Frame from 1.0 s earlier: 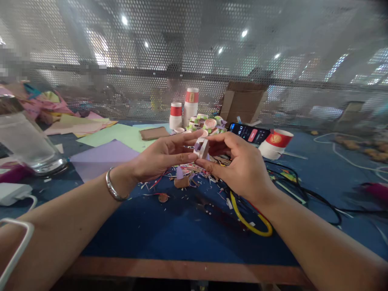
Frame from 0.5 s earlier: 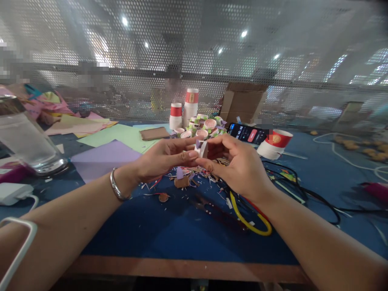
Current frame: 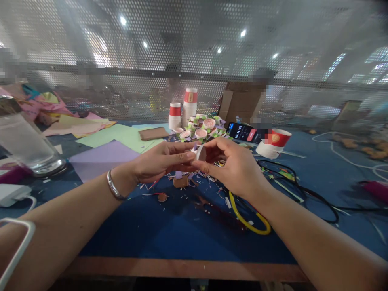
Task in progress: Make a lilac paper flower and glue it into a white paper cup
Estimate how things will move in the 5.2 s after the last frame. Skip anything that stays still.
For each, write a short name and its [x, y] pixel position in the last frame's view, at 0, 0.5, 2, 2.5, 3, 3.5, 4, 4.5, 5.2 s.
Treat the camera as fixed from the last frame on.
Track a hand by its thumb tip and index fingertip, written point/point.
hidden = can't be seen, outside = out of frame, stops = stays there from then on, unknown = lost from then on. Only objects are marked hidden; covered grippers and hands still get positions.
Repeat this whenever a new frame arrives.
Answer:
white paper cup base with lilac tabs: [199, 153] [189, 144] [191, 143] [191, 141] [185, 136] [192, 141] [188, 136] stops
left hand: [197, 155]/[207, 151] [182, 142]/[192, 139] [198, 147]/[194, 144] [196, 143]/[194, 142] [190, 137]/[191, 136] [194, 141]/[196, 140] [195, 141]/[194, 137] [197, 143]/[193, 138] [185, 143]/[191, 133]
right hand: [193, 165]/[201, 154] [197, 158]/[202, 152] [201, 152]/[205, 162] [201, 153]/[206, 163] [202, 150]/[205, 161] [202, 152]/[206, 162] [203, 150]/[206, 161] [202, 151]/[206, 162] [203, 149]/[204, 154]

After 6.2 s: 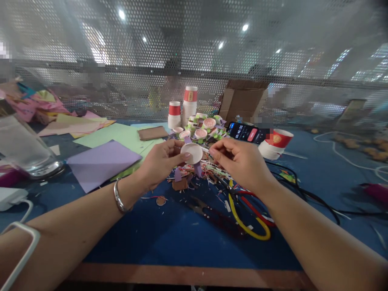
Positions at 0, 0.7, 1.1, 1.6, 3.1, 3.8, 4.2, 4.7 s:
white paper cup base with lilac tabs: [192, 154] [195, 155] [193, 156] [191, 160] [174, 159] [173, 162] [169, 163] [171, 160]
left hand: [197, 154]/[191, 149] [197, 152]/[188, 151] [195, 151]/[187, 151] [188, 155]/[189, 157] [170, 149]/[175, 154] [168, 152]/[172, 159] [165, 153]/[168, 158] [165, 152]/[170, 154]
right hand: [210, 151]/[211, 156] [202, 161]/[207, 171] [201, 162]/[206, 173] [211, 160]/[215, 168] [258, 213]/[242, 194] unknown

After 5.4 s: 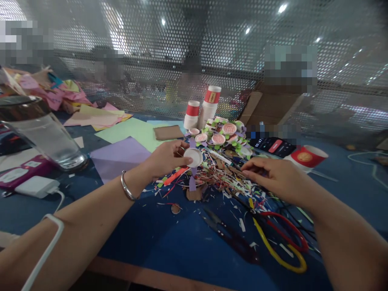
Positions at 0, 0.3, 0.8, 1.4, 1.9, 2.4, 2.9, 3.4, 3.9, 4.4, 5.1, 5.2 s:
white paper cup base with lilac tabs: [193, 158] [195, 156] [212, 185] [211, 186] [211, 186] [211, 186] [211, 186] [211, 186] [211, 186] hidden hidden hidden
green paper strip: [147, 173] [147, 173] [147, 173] [169, 168] [184, 165] [185, 148] [216, 173] [199, 173] [198, 167] [201, 173] [224, 166] [226, 166]
left hand: [193, 161]/[191, 153] [196, 155]/[192, 152] [207, 171]/[207, 167] [178, 164]/[183, 156] [180, 160]/[181, 164] [181, 155]/[180, 154] [209, 174]/[211, 175] [199, 173]/[196, 177] [206, 156]/[200, 156] [205, 160]/[201, 162] [218, 174]/[214, 175] [221, 178]/[217, 179]
right hand: [243, 172]/[242, 174] [240, 172]/[242, 176] [237, 175]/[238, 179] [236, 176]/[236, 179] [235, 177]/[236, 180] [234, 176]/[234, 179] [222, 178]/[219, 172] [234, 164]/[233, 175] [219, 183]/[214, 171] [214, 191]/[201, 184] [226, 167]/[224, 169] [225, 168]/[225, 170]

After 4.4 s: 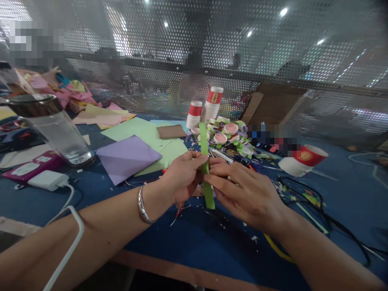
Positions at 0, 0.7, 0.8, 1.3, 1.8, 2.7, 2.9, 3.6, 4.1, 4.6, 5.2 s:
green paper strip: [206, 166] [227, 159] [229, 159] [232, 157] [233, 163] [235, 176] [233, 180] [232, 189] [238, 193] [242, 193] [245, 201]
left hand: [208, 156]/[204, 158] [221, 169]/[216, 170] [223, 174]/[220, 175] [232, 175]/[226, 183] [227, 186]/[222, 196] [238, 184]/[231, 193] [238, 179]/[230, 189] [241, 189]/[227, 202] [247, 207]/[239, 209] [247, 216]/[242, 215] [249, 225]/[242, 222]
right hand: [216, 186]/[204, 179] [228, 162]/[227, 165] [227, 163]/[227, 166] [228, 163]/[231, 165] [232, 161]/[234, 161] [236, 158]/[239, 148] [233, 159]/[234, 149] [230, 163]/[229, 153] [230, 162]/[232, 153] [236, 161]/[241, 152] [233, 165]/[237, 157]

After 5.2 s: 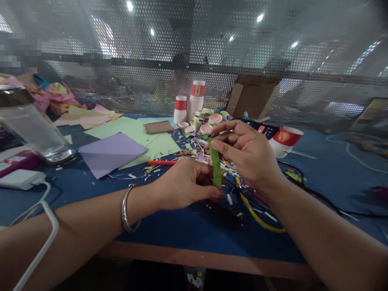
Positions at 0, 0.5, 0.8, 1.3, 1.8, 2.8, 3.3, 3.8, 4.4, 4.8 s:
green paper strip: [216, 166] [214, 169] [202, 152] [203, 143] [206, 143] [209, 152] [207, 153] [208, 151] [208, 154] [209, 158]
left hand: [228, 197]/[223, 196] [218, 158]/[210, 163] [202, 148]/[198, 151] [201, 146]/[200, 148] [206, 150]/[204, 152] [207, 157]/[207, 160] [207, 154]/[208, 161] [211, 161]/[209, 168] [212, 163]/[208, 170] [213, 164]/[211, 172]
right hand: [210, 142]/[213, 134] [208, 144]/[210, 137] [211, 149]/[205, 143] [205, 153]/[202, 155] [204, 152]/[208, 156] [204, 149]/[209, 139] [203, 152]/[207, 141] [203, 153]/[206, 143] [205, 150]/[207, 151] [206, 153]/[211, 155]

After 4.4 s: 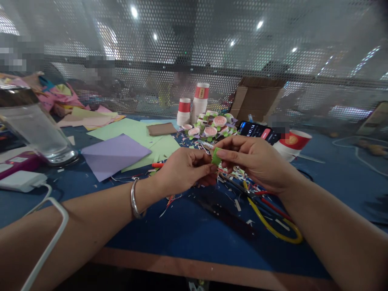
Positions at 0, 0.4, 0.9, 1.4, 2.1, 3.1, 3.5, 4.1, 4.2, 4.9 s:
green paper strip: [216, 157] [217, 161] [220, 162] [220, 164] [206, 155] [211, 152] stops
left hand: [220, 166]/[216, 173] [221, 168]/[219, 176] [230, 175]/[222, 179] [233, 181]/[218, 185] [206, 153]/[204, 152] [209, 151]/[210, 151] [214, 151]/[209, 152] [210, 151]/[207, 154] [210, 152]/[207, 154] [213, 155]/[210, 154]
right hand: [214, 153]/[215, 153] [214, 155]/[219, 158] [216, 151]/[222, 158] [216, 151]/[222, 158] [217, 155]/[210, 148] [213, 158]/[216, 159] [212, 157]/[214, 159] [212, 153]/[213, 155] [212, 153]/[212, 155] [216, 154]/[214, 160]

